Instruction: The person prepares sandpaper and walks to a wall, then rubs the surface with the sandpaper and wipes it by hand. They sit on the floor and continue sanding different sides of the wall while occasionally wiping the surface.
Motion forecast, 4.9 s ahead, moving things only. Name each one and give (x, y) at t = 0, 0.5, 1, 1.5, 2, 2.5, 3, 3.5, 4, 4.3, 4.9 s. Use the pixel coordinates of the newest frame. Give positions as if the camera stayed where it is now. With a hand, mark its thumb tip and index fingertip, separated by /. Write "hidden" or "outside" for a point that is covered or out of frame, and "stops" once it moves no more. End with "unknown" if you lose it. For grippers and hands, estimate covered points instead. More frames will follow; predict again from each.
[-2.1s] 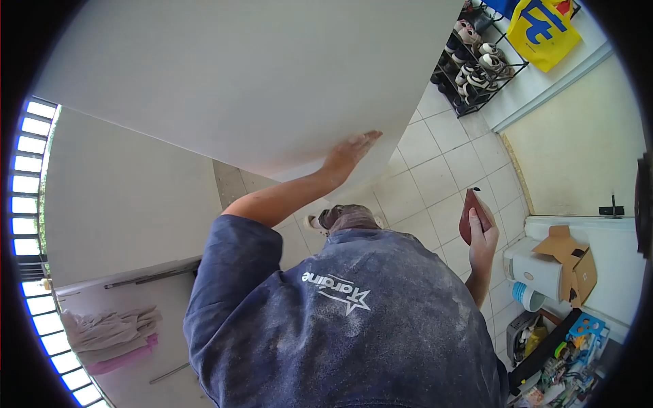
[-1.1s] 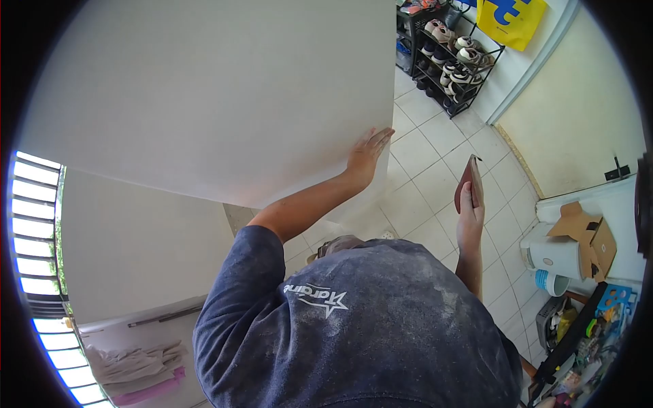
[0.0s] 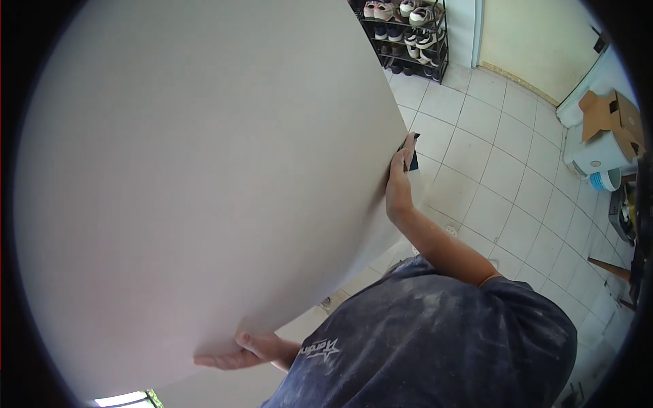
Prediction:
folded red-brown sandpaper with blue backing: (411, 153) (403, 173) (398, 161) (397, 192) (417, 169) (384, 179) (391, 170) (409, 154) (411, 151) (411, 155) (416, 132)
left hand: (233, 336)/(188, 351) (231, 338)/(188, 349) (234, 335)/(194, 351) (254, 393)/(210, 397) (234, 368)/(190, 378) (215, 334)/(176, 357) (219, 335)/(179, 360) (221, 327)/(170, 351) (220, 331)/(177, 358) (217, 335)/(177, 360) (213, 324)/(175, 350)
right hand: (406, 149)/(411, 135) (397, 165)/(405, 147) (393, 144)/(391, 139) (431, 171)/(400, 159) (430, 148)/(411, 156) (400, 146)/(396, 145) (406, 140)/(410, 135) (409, 135)/(418, 127) (420, 128)/(416, 129) (427, 130)/(421, 133) (420, 137)/(422, 136)

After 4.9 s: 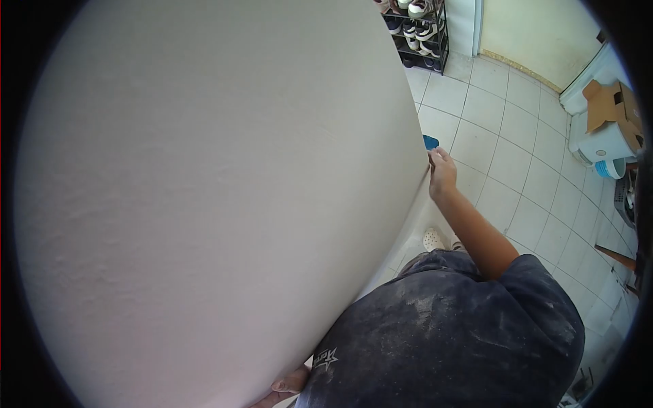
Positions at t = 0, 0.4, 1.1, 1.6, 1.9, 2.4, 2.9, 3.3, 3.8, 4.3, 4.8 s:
folded red-brown sandpaper with blue backing: (431, 144) (487, 128) (613, 108) hidden hidden hidden (562, 100) (492, 125) hidden hidden hidden
left hand: (258, 374)/(221, 395) (260, 371)/(226, 389) (390, 219)/(359, 237) (422, 155)/(377, 173) (361, 251)/(311, 302) (283, 374)/outside (374, 312)/(358, 346) (331, 347)/(289, 392) (338, 320)/(282, 381) (332, 318)/(282, 381) (335, 314)/(283, 378)
right hand: (435, 150)/(436, 147) (490, 120)/(479, 115) unknown

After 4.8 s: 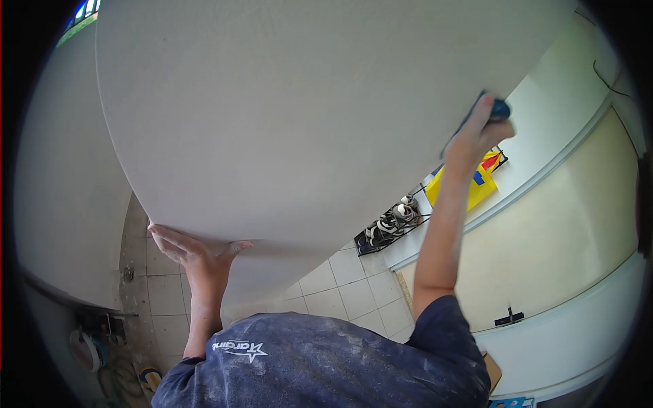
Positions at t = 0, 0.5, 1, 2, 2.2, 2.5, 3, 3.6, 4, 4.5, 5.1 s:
folded red-brown sandpaper with blue backing: (484, 114) (522, 71) (541, 50) (513, 90) (503, 94) (482, 116) (391, 293) (371, 338) (397, 341) hidden hidden
left hand: (247, 242)/(153, 228) (246, 242)/(153, 228) (247, 243)/(153, 227) (247, 243)/(152, 227) (247, 244)/(152, 227) (246, 245)/(148, 241) (306, 240)/(297, 211) (456, 173)/(494, 150) (536, 103)/(561, 67) unknown
right hand: (483, 87)/(495, 102) (515, 54)/(525, 81) (534, 37)/(535, 65) (501, 78)/(497, 92) (492, 80)/(505, 95) (465, 104)/(491, 122) (407, 282)/(394, 288) (399, 326)/(393, 333) (405, 326)/(400, 333) (395, 308)/(393, 313) (385, 292)/(386, 293)

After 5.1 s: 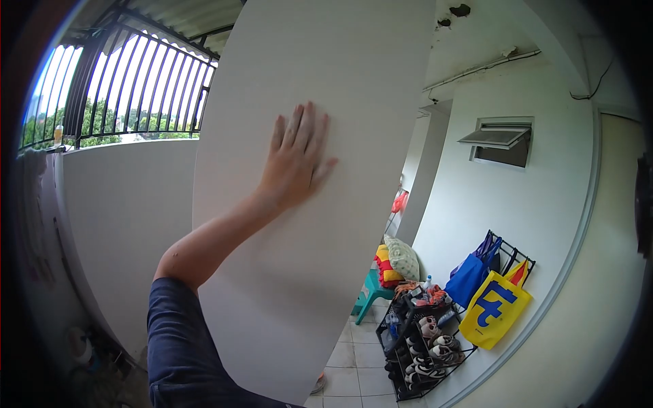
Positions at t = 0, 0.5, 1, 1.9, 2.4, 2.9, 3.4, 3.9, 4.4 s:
folded red-brown sandpaper with blue backing: hidden (379, 404) (355, 375) (312, 407) (322, 394) (429, 402) (444, 385) (386, 337) (350, 277)
left hand: (333, 157)/(325, 116) outside (197, 309)/(191, 301) (210, 314)/(211, 309) (201, 266)/(186, 256) (350, 324)/(334, 308) (354, 295)/(340, 278) (361, 294)/(346, 277) (354, 296)/(328, 281)
right hand: (376, 405)/outside (374, 397)/(392, 390) (367, 368)/(375, 368) (325, 400)/(322, 407) (334, 386)/(334, 391) (439, 391)/(432, 400) (454, 377)/(449, 384) (381, 335)/(389, 322) (353, 271)/(352, 256)

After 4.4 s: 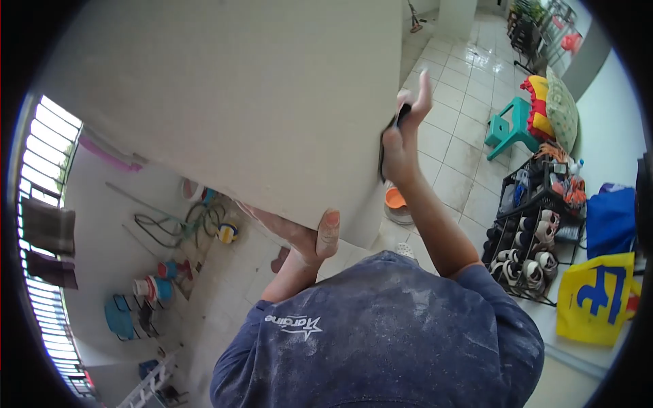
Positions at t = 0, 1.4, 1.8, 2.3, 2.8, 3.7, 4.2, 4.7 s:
folded red-brown sandpaper with blue backing: (391, 135) (389, 122) (391, 90) (381, 70) (387, 45) (388, 126) (389, 134) (394, 120)
left hand: (339, 211)/(244, 178) (342, 223)/(269, 198) (339, 225)/(282, 201) (334, 224)/(268, 208) (338, 220)/(272, 199) (336, 214)/(268, 194) (337, 217)/(270, 199) (340, 222)/(274, 204)
right hand: (385, 130)/(426, 79) (389, 114)/(402, 54) (399, 88)/(394, 25) (381, 47)/(389, 3) (396, 18)/outside (389, 131)/(401, 73) (398, 133)/(390, 88) (387, 121)/(401, 77)

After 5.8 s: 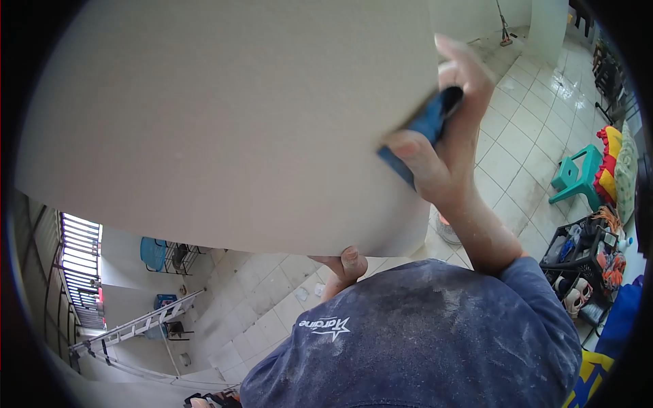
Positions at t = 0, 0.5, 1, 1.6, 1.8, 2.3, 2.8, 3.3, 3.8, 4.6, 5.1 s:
folded red-brown sandpaper with blue backing: (423, 128) (421, 152) (471, 197) (533, 217) (530, 218) (537, 218) (528, 234) (524, 250) (450, 315) (465, 264) (519, 236)
left hand: (348, 244)/(325, 222) (351, 248)/(331, 217) (348, 249)/(297, 211) (341, 260)/(289, 244) (475, 285)/(479, 250) (528, 274)/(537, 238) (515, 293)/(525, 257) (407, 299)/(404, 286) (398, 339)/(401, 321) (442, 276)/(444, 258) (496, 254)/(499, 246)
right hand: (404, 153)/(447, 59) (392, 172)/(446, 86) (493, 182)/(479, 160) (562, 187)/(515, 164) (558, 186)/(513, 167) (562, 196)/(517, 174) (558, 203)/(514, 180) (535, 240)/(549, 205) (445, 312)/(473, 284) (443, 262)/(467, 231) (524, 247)/(541, 240)

